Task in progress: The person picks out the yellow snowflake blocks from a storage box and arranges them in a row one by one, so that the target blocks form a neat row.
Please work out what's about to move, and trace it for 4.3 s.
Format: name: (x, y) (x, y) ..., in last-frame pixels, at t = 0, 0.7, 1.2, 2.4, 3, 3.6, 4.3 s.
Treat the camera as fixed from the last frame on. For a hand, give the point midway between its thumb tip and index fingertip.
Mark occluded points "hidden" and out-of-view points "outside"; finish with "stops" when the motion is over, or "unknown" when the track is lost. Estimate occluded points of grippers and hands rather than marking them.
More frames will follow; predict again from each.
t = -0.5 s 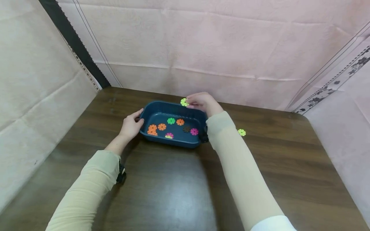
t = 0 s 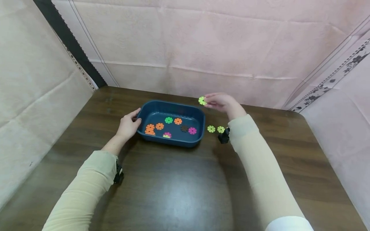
yellow snowflake block: (202, 101) (234, 109) (250, 121) (250, 132) stops
right hand: (203, 99) (233, 108) (250, 120) (245, 124) (175, 112) (147, 132) (148, 129)

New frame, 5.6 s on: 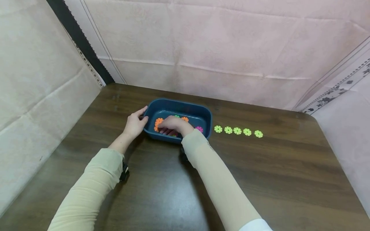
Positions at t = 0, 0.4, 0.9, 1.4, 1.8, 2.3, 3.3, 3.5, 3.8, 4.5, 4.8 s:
yellow snowflake block: (175, 135) (175, 135) (175, 135) (178, 131) (180, 129) (181, 122) (209, 108) (216, 109) (235, 112) (259, 121) (266, 125)
right hand: (157, 128) (156, 127) (172, 123) (176, 130) (178, 127) (180, 119) (209, 105) (216, 106) (235, 109) (259, 120) (267, 124)

